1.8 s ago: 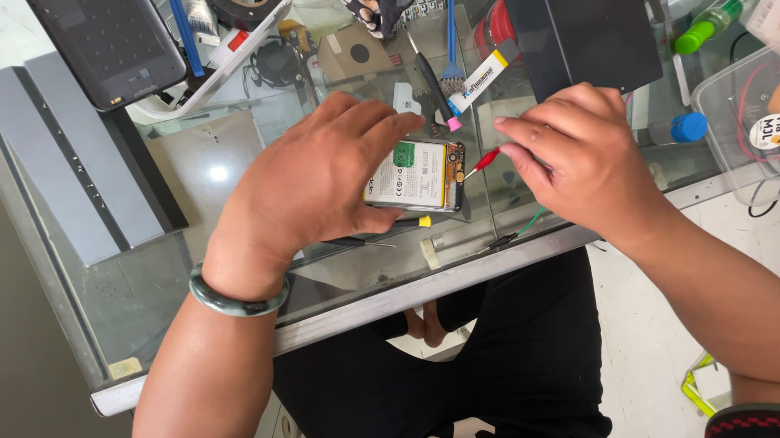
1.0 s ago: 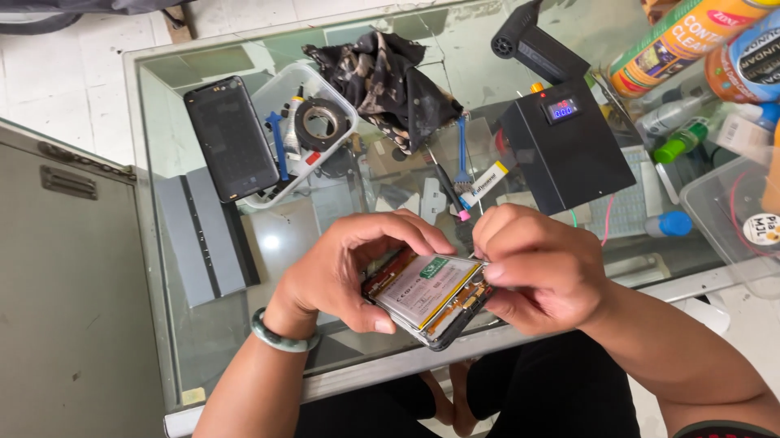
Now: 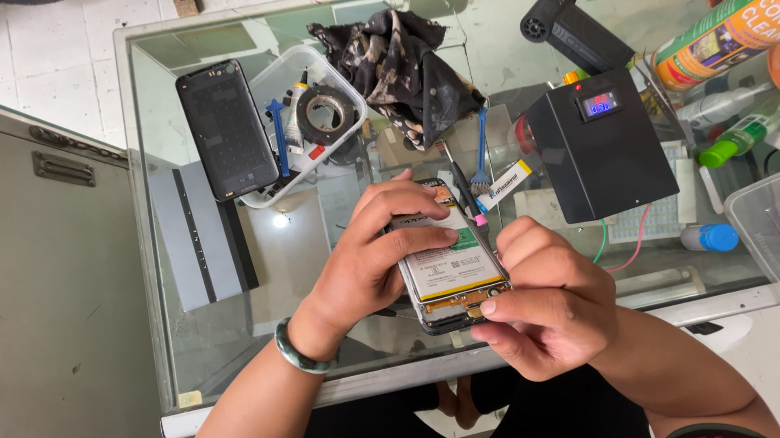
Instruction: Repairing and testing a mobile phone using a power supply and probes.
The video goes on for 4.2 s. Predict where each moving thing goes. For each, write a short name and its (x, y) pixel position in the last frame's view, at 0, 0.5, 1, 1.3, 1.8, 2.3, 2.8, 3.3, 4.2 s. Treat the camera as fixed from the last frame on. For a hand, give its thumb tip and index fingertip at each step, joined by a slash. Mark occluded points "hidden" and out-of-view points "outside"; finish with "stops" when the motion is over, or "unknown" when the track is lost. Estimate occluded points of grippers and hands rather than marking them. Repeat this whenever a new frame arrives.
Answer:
opened smartphone with exposed battery: (445, 258) (446, 256) (431, 255) (407, 260) (401, 257) (404, 250) (415, 245) (420, 246) (423, 249)
left hand: (436, 245)/(449, 236) (435, 245)/(448, 236) (420, 240)/(431, 239) (408, 255)/(419, 266) (406, 256)/(417, 280) (412, 255)/(428, 269) (393, 233)/(419, 236) (406, 236)/(428, 238) (411, 239)/(432, 241)
right hand: (483, 331)/(486, 304) (475, 321)/(490, 307) (482, 331)/(491, 332) (479, 339)/(487, 342) (483, 334)/(483, 342) (484, 338)/(479, 323) (502, 324)/(477, 311) (479, 318)/(468, 306) (482, 314)/(468, 311)

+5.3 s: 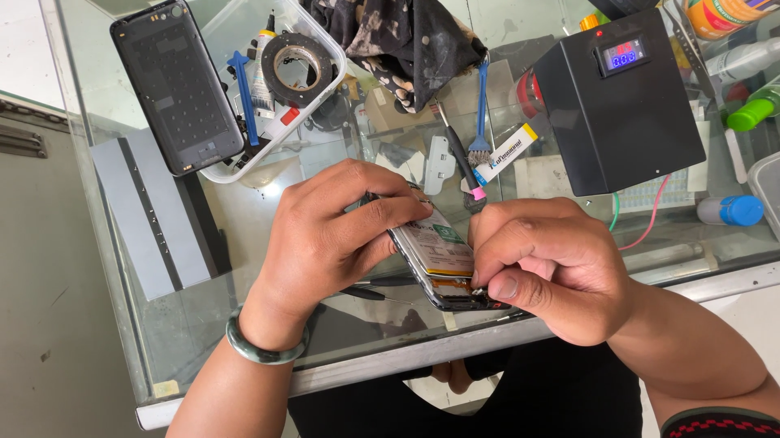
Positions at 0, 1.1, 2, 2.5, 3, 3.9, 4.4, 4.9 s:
opened smartphone with exposed battery: (433, 249) (441, 255) (445, 254) (439, 250) (438, 250) (386, 251) stops
left hand: (405, 233)/(425, 211) (414, 244)/(428, 211) (425, 250)/(434, 215) (421, 228)/(434, 209) (413, 225)/(430, 210) (409, 265)/(408, 287) (410, 274)/(412, 295) (412, 274)/(414, 295)
right hand: (494, 281)/(481, 283) (493, 281)/(480, 283) (500, 269)/(492, 275) (496, 281)/(488, 281) (496, 283)/(484, 285) (506, 345)/(496, 322) (506, 360)/(498, 332) (516, 344)/(496, 329)

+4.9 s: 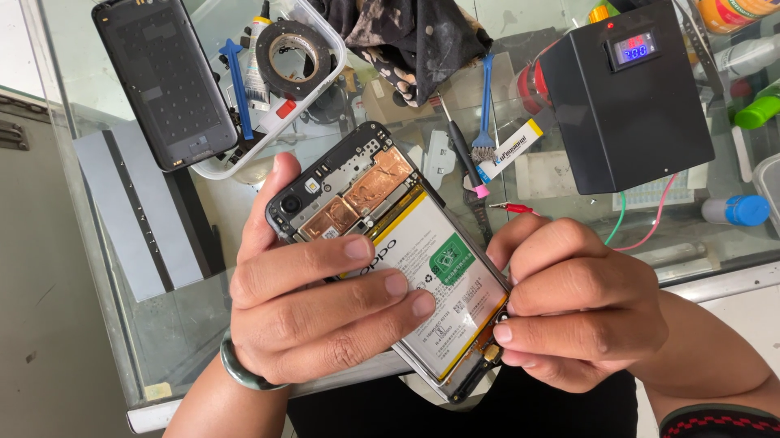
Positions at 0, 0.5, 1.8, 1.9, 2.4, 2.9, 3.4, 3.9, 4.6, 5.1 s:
opened smartphone with exposed battery: (392, 259) (432, 245) (491, 168) (493, 183) (467, 238) (401, 192) (306, 162) (306, 164) (361, 195) (541, 327)
red clip probe with red wire: (518, 208) (518, 208) (518, 208) (518, 208) (518, 208) (518, 208) (518, 208) (530, 153) (508, 216) (576, 269)
black clip probe with green wire: hidden hidden (527, 322) (527, 322) (527, 322) (527, 322) (555, 287) (526, 165) (522, 219) hidden
left hand: (417, 280)/(420, 303) (392, 243)/(433, 226) (506, 267)/(462, 197) (482, 278)/(472, 209) (430, 223)/(432, 195) (390, 194)/(328, 88) (260, 138)/(200, 55) (257, 127)/(193, 52) (335, 159)/(296, 84) (519, 319)/(506, 222)
right hand: (525, 354)/(504, 337) (498, 333)/(488, 311) (524, 228)/(455, 122) (569, 177)/(446, 132) (516, 219)/(441, 192) (486, 217)/(431, 157) (544, 286)/(563, 283) (528, 176)/(534, 179) (549, 228)/(550, 208) (587, 395)/(556, 226)

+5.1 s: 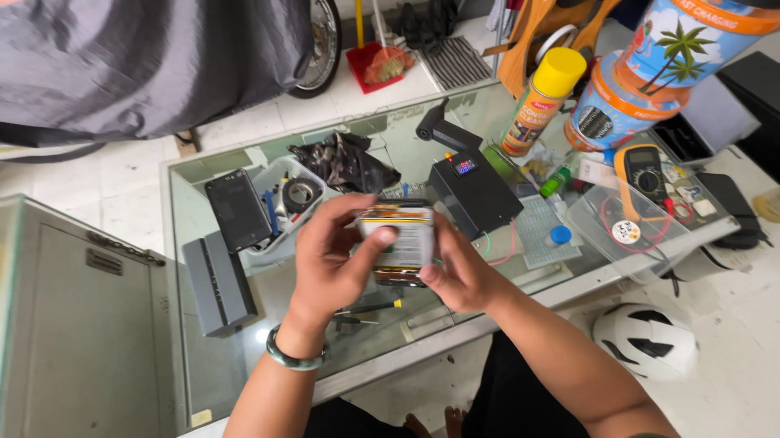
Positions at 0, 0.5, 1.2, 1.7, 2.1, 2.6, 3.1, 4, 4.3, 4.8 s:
opened smartphone with exposed battery: (397, 242) (404, 154) (432, 158) (419, 163) (388, 229) (397, 251) stops
red clip probe with red wire: (425, 238) (432, 215) (432, 215) (432, 215) hidden hidden hidden hidden hidden hidden
left hand: (384, 235)/(366, 197) (394, 146)/(376, 109) (382, 167)/(426, 147) (400, 165)/(379, 131) (363, 220)/(339, 177) (376, 243)/(388, 226) (383, 245)/(389, 232) stops
right hand: (422, 267)/(403, 215) (458, 127)/(364, 95) (501, 147)/(382, 118) (473, 133)/(372, 118) (420, 205)/(370, 199) (432, 227)/(379, 231) stops

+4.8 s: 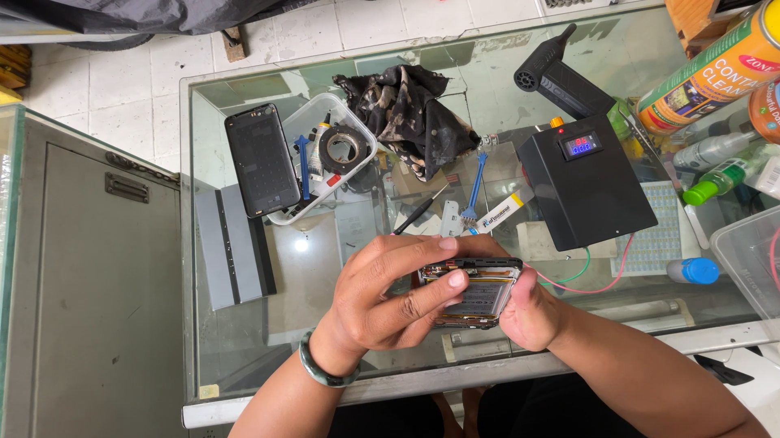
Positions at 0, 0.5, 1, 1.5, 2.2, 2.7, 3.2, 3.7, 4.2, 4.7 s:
opened smartphone with exposed battery: (472, 292) (469, 290) (469, 290) (463, 284) (457, 282) (454, 286) (453, 284) (455, 291) (455, 287) (451, 292)
left hand: (450, 291)/(464, 282) (447, 284)/(461, 266) (449, 288)/(447, 254) (451, 278)/(433, 221) (414, 249)/(416, 220) (399, 241)/(412, 233) (403, 243)/(411, 228) (415, 264)/(418, 230) (428, 263)/(437, 250) (428, 269)/(440, 269)
right hand: (539, 266)/(440, 241) (532, 266)/(434, 243) (532, 257)/(440, 238) (524, 244)/(439, 229) (517, 253)/(421, 233) (507, 250)/(418, 234) (502, 257)/(420, 238) (507, 254)/(419, 244) (491, 268)/(423, 246) (511, 272)/(428, 242)

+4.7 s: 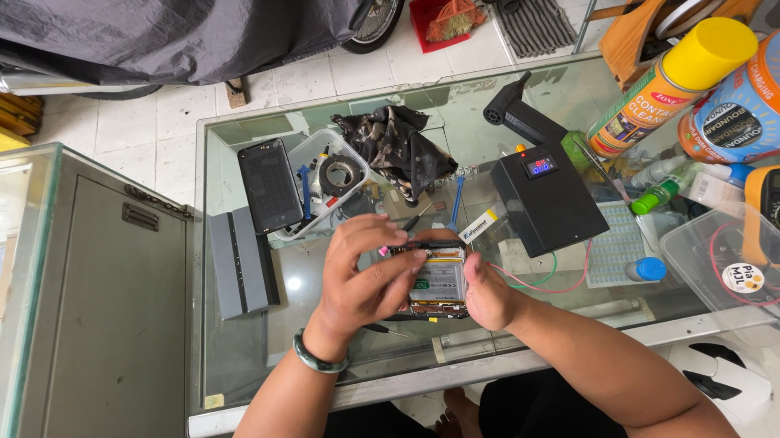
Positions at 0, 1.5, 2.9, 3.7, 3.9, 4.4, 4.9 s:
opened smartphone with exposed battery: (433, 280) (437, 290) (436, 292) (435, 294) (434, 294) (436, 280) (448, 264)
left hand: (413, 259)/(422, 257) (429, 291)/(430, 300) (424, 297)/(429, 301) (425, 307)/(429, 302) (425, 308)/(429, 304) (417, 296)/(409, 292) (372, 244)/(387, 241)
right hand: (482, 261)/(413, 243) (492, 301)/(417, 260) (489, 306)/(418, 262) (485, 307)/(416, 262) (485, 308)/(415, 263) (492, 275)/(422, 243) (491, 220)/(412, 252)

